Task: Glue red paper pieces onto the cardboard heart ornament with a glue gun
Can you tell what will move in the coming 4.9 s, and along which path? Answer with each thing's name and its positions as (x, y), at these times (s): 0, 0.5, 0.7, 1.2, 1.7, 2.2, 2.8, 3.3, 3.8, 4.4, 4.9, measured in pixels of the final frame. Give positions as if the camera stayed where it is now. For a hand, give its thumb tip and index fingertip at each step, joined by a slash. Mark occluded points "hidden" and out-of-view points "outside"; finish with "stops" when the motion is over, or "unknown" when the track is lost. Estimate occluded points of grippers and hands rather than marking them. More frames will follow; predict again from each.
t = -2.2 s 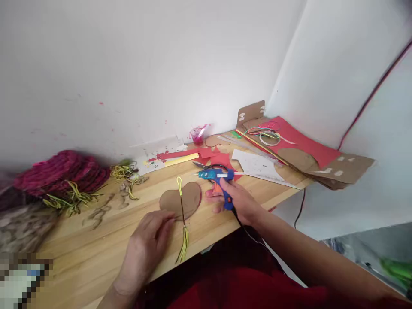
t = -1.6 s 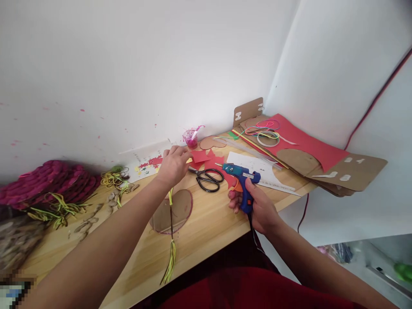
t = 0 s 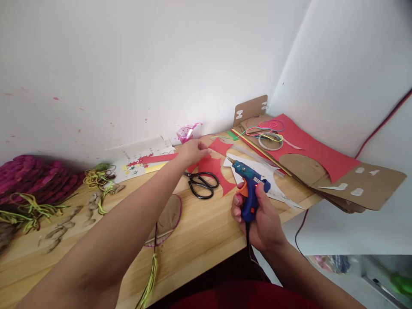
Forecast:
blue hot glue gun: (251, 182) (249, 181) (248, 181) (250, 181) (244, 188) (202, 222) (197, 215) (196, 230) (175, 241) (175, 241) (183, 218)
arched red paper strip: (220, 147) (220, 147) (220, 147) (218, 151) (169, 195) (146, 261) (138, 246) (131, 224) (135, 226) (138, 225) (129, 228)
pointed red paper scrap: (214, 167) (217, 139) (219, 135) (223, 142) stops
left hand: (212, 154)/(206, 151) (208, 137)/(203, 140) (212, 138)/(207, 137) (221, 153)/(216, 153) (179, 190)/(179, 174) (165, 248)/(178, 207) (147, 234)/(155, 218) (137, 216)/(137, 201) (142, 219)/(144, 217) (143, 218)/(148, 214) (138, 221)/(141, 208)
right hand: (259, 180)/(241, 188) (257, 179)/(239, 188) (255, 180)/(239, 188) (257, 180)/(241, 187) (233, 198)/(235, 194) (193, 233)/(185, 221) (183, 223)/(180, 215) (179, 250)/(196, 258) (163, 256)/(188, 268) (162, 256)/(186, 266) (173, 223)/(184, 237)

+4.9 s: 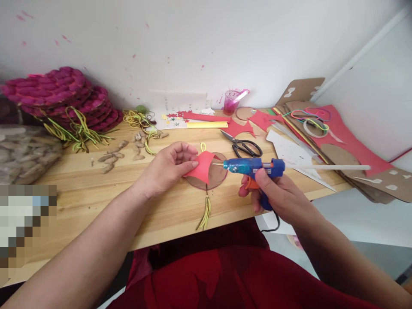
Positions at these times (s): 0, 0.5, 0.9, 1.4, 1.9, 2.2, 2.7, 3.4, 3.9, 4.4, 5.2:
blue hot glue gun: (256, 168) (266, 147) (248, 174) (275, 178) (252, 182) (251, 176) (254, 159) (247, 163) (252, 157) (243, 163) (252, 163)
arched red paper strip: (202, 166) (222, 192) (223, 220) (220, 222) (213, 236) (208, 208) (211, 182) (211, 184) (211, 185) (208, 188) (202, 201)
left hand: (202, 163)/(197, 155) (222, 189)/(218, 195) (231, 211)/(223, 217) (226, 205)/(223, 209) (230, 208)/(215, 214) (213, 204)/(202, 210) (194, 187)/(199, 184) (191, 190)/(202, 189) (196, 187)/(202, 185) (202, 191)/(194, 196) (197, 203)/(187, 207)
right hand: (254, 168)/(245, 186) (243, 161)/(242, 155) (232, 209)/(235, 194) (245, 202)/(250, 195) (229, 205)/(230, 201) (229, 203)/(233, 195) (229, 181)/(234, 172) (230, 179)/(231, 176) (230, 182)/(232, 171) (226, 182)/(230, 178) (237, 175)/(242, 186)

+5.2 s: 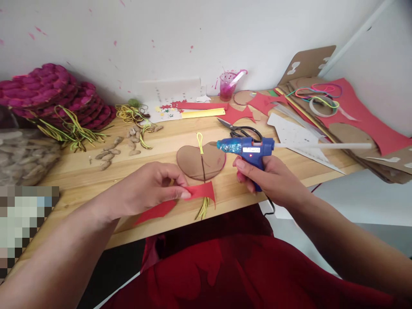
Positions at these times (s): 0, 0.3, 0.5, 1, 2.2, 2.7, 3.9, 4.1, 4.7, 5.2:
blue hot glue gun: (249, 149) (243, 170) (236, 171) (230, 172) (236, 171) (231, 169) (242, 171) (246, 170) (243, 172) (246, 170)
arched red paper strip: (198, 191) (199, 204) (199, 206) (198, 204) (198, 203) (199, 203) stops
left hand: (193, 194)/(184, 198) (184, 199)/(181, 204) (185, 197)/(181, 207) (181, 194)/(180, 204) (184, 193)/(187, 200) (184, 192)/(189, 199) (184, 190)/(186, 199) (184, 190)/(186, 197) (184, 189)/(189, 195) (185, 190)/(189, 193)
right hand: (233, 163)/(240, 174) (236, 181)/(252, 194) (230, 182)/(248, 193) (223, 183)/(239, 194) (228, 182)/(243, 193) (223, 181)/(240, 191) (236, 182)/(248, 193) (239, 182)/(252, 193) (237, 184)/(254, 196) (239, 180)/(261, 193)

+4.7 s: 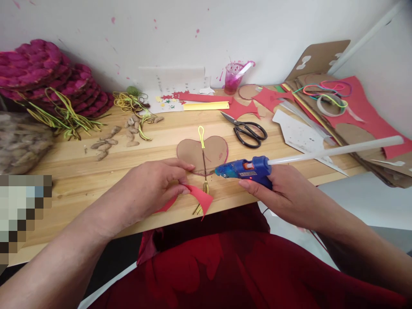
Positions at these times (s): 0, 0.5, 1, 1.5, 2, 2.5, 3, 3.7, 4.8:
blue hot glue gun: (246, 169) (250, 166) (251, 165) (253, 160) (230, 163) (238, 160) (243, 159) (253, 156) (250, 159)
arched red paper strip: (201, 197) (201, 197) (202, 195) (202, 190) (200, 190) (201, 189) (202, 187) (207, 171) (207, 170)
left hand: (184, 184)/(188, 190) (184, 185)/(189, 189) (184, 184)/(190, 189) (182, 182)/(188, 184) (182, 181)/(191, 181) (181, 181)/(188, 183) (183, 179)/(190, 181) (198, 172)/(190, 178) (197, 173)/(186, 178)
right hand: (240, 181)/(256, 194) (242, 177)/(264, 192) (245, 176)/(264, 191) (246, 172)/(265, 187) (224, 175)/(243, 185) (231, 171)/(252, 182) (236, 169)/(251, 180) (245, 165)/(260, 186) (243, 175)/(258, 186)

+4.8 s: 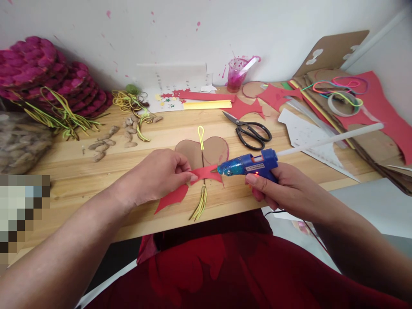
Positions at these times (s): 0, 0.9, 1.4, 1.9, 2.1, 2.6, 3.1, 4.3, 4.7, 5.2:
blue hot glue gun: (252, 164) (252, 167) (255, 161) (247, 164) (242, 153) (222, 148) (227, 148) (244, 148) (247, 152) (258, 156)
cardboard heart with yellow tassel: (202, 154) (204, 154) (204, 154) (204, 152) (203, 152) (197, 151) (199, 152) (212, 152) stops
left hand: (195, 176)/(184, 182) (194, 175)/(182, 175) (185, 195)/(206, 177) (186, 194)/(208, 176) (185, 195)/(207, 179) (183, 196)/(206, 180) (185, 195)/(206, 180) (182, 194)/(209, 179) (187, 191)/(211, 175) (187, 191)/(213, 175)
right hand: (244, 181)/(260, 193) (244, 179)/(260, 198) (246, 177)/(264, 192) (240, 178)/(256, 190) (234, 165)/(247, 176) (214, 160)/(237, 173) (223, 158)/(248, 171) (239, 160)/(263, 174) (244, 164)/(276, 178) (252, 167)/(285, 179)

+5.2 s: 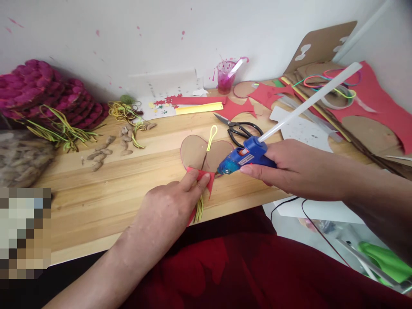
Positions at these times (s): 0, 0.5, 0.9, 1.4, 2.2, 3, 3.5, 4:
blue hot glue gun: (246, 155) (258, 150) (252, 156) (225, 147) (213, 154) (236, 139) (241, 139) (223, 156)
cardboard heart with yellow tassel: (205, 154) (205, 154) (203, 157) (199, 154) (196, 152) (202, 156) (201, 162) (201, 162)
small red paper offcut: hidden hidden hidden hidden hidden hidden (172, 212) (198, 199)
left hand: (181, 194)/(207, 177) (184, 194)/(206, 175) (168, 201)/(197, 179) (174, 196)/(196, 179) (177, 197)/(198, 179) (168, 201)/(194, 177) (175, 174)/(187, 161) (191, 164)/(194, 157)
right hand: (240, 167)/(273, 177) (248, 164)/(266, 177) (243, 168)/(255, 181) (218, 158)/(238, 170) (209, 163)/(217, 166) (231, 138)/(230, 154) (233, 141)/(231, 155) (203, 188)/(213, 181)

